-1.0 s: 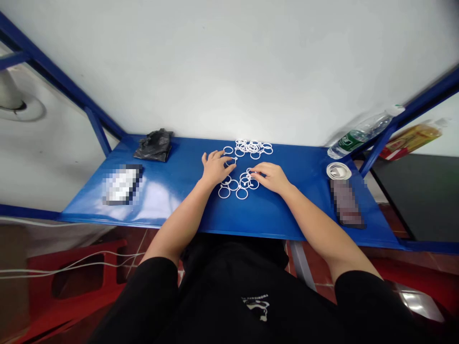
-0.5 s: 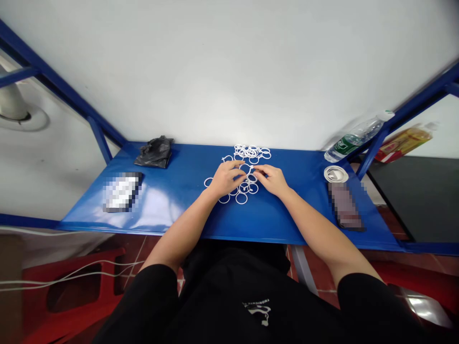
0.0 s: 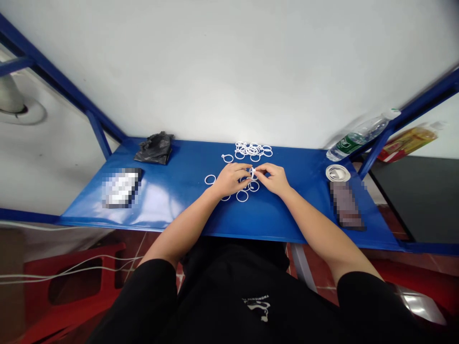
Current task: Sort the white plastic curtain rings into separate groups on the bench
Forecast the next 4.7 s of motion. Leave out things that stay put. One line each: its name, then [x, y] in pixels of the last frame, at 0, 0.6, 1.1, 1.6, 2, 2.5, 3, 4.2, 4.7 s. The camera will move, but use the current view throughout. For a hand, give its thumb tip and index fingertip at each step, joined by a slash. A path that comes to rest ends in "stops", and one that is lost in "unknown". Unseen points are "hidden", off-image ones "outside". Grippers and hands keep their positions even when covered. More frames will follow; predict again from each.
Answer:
white plastic curtain ring: [228, 159] [228, 159] [227, 158] [241, 165] [254, 173] [254, 176] [252, 177] [254, 175] hidden
white plastic curtain ring: [255, 158] [255, 158] [255, 158] [255, 158] [255, 158] [255, 158] [255, 158] [259, 162] [247, 167]
left hand: [251, 179]/[250, 177] [250, 174]/[250, 174] [236, 170]/[231, 163] [241, 171]/[241, 172] [252, 181]/[254, 180] [253, 176]/[254, 174] [252, 174]/[250, 176] [239, 173]/[238, 175] [243, 167]/[243, 169]
right hand: [254, 171]/[253, 172] [252, 173]/[250, 175] [253, 174]/[250, 176] [254, 172]/[251, 171] [258, 169]/[254, 168] [254, 173]/[255, 174] [253, 173]/[253, 176] [262, 165]/[260, 166] [252, 172]/[249, 173]

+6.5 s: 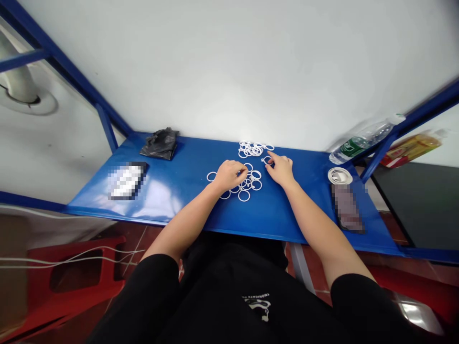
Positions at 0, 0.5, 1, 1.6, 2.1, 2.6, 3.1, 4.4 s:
white plastic curtain ring: [268, 161] [254, 165] [255, 172] [257, 175] hidden hidden hidden hidden
white plastic curtain ring: [270, 147] [270, 147] [270, 147] [270, 147] [269, 147] [263, 162] [250, 166] [249, 172]
left hand: [245, 170]/[246, 174] [249, 169]/[251, 163] [253, 172]/[252, 172] [247, 171]/[245, 175] [248, 167]/[242, 174] [249, 168]/[249, 167] [251, 170]/[251, 168] [249, 167]/[248, 170]
right hand: [267, 164]/[266, 153] [258, 170]/[254, 157] [255, 171]/[252, 171] [261, 166]/[259, 161] [268, 156]/[266, 148] [262, 162]/[260, 160] [252, 168]/[250, 166] [250, 168]/[250, 169]

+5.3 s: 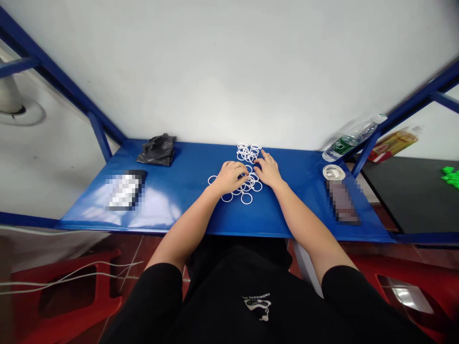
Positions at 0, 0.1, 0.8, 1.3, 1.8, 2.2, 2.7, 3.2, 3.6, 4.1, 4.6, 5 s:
white plastic curtain ring: [257, 159] [257, 159] [246, 166] [252, 170] [251, 171] [248, 173] [248, 172] [254, 176] hidden hidden hidden hidden
left hand: [247, 176]/[247, 176] [247, 176]/[247, 175] [244, 166]/[247, 162] [250, 172]/[248, 168] [249, 172]/[248, 172] [249, 172]/[246, 174] [248, 172]/[245, 175] [251, 177]/[247, 175] [248, 171]/[246, 168] [247, 169]/[250, 163] [249, 171]/[249, 171] [249, 169]/[248, 172]
right hand: [256, 167]/[254, 163] [255, 168]/[254, 165] [250, 172]/[247, 173] [257, 163]/[254, 166] [252, 167]/[251, 168] [250, 169]/[248, 172] [251, 168]/[249, 172] [257, 167]/[252, 162] [256, 165]/[252, 166] [251, 170]/[246, 170] stops

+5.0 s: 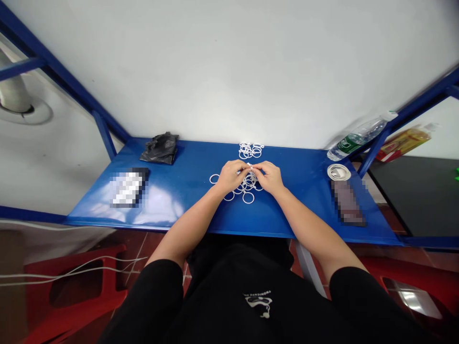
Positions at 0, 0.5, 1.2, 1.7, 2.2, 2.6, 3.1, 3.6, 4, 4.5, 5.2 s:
white plastic curtain ring: hidden hidden [259, 162] [249, 168] [250, 169] [251, 169] [250, 172] hidden hidden hidden hidden
right hand: [251, 168]/[249, 169] [256, 163]/[254, 158] [259, 165]/[260, 166] [251, 170]/[251, 172] [248, 173]/[249, 175] [251, 169]/[250, 167] [252, 169]/[251, 171] [258, 165]/[254, 157] [254, 166]/[253, 163] [259, 165]/[258, 162] [252, 167]/[249, 168]

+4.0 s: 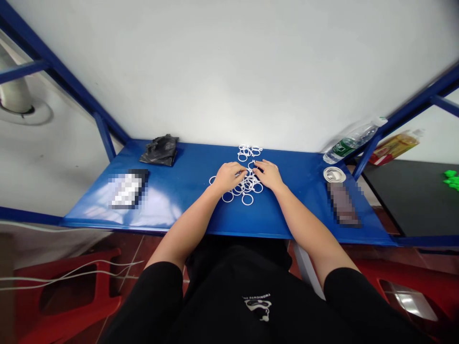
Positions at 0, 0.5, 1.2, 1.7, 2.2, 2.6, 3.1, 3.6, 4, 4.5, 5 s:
white plastic curtain ring: [252, 166] [258, 165] [248, 165] [246, 174] [250, 171] [251, 171] [249, 173] hidden hidden hidden hidden
white plastic curtain ring: hidden hidden hidden hidden hidden hidden [256, 152] [256, 151] [256, 159] [255, 164] [252, 171]
right hand: [253, 169]/[252, 165] [257, 168]/[257, 165] [251, 170]/[248, 170] [248, 174]/[244, 174] [252, 170]/[248, 171] [252, 170]/[249, 172] [259, 163]/[258, 158] [256, 157]/[257, 148] [255, 164]/[256, 162] [253, 170]/[251, 162] [249, 173]/[252, 181]

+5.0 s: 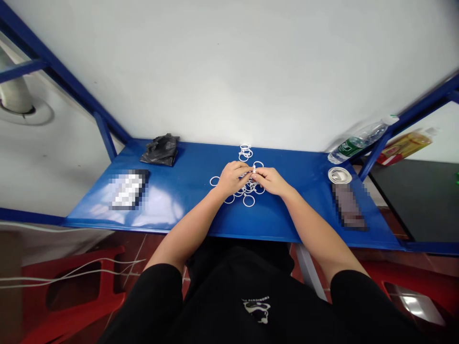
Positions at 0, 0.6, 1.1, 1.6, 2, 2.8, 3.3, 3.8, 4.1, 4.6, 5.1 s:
small bunch of white curtain rings: [245, 153] [245, 153] [245, 153] [245, 153] [245, 153] [245, 153] [245, 153] [245, 153] [244, 152] [272, 163] [282, 161]
right hand: [251, 174]/[253, 182] [252, 176]/[256, 183] [264, 169]/[268, 176] [260, 165]/[256, 164] [259, 169]/[254, 168] [251, 170]/[247, 171] [252, 168]/[249, 170] [249, 156]/[247, 150] [242, 155]/[242, 149] [269, 166]/[270, 158] [279, 160]/[278, 153]

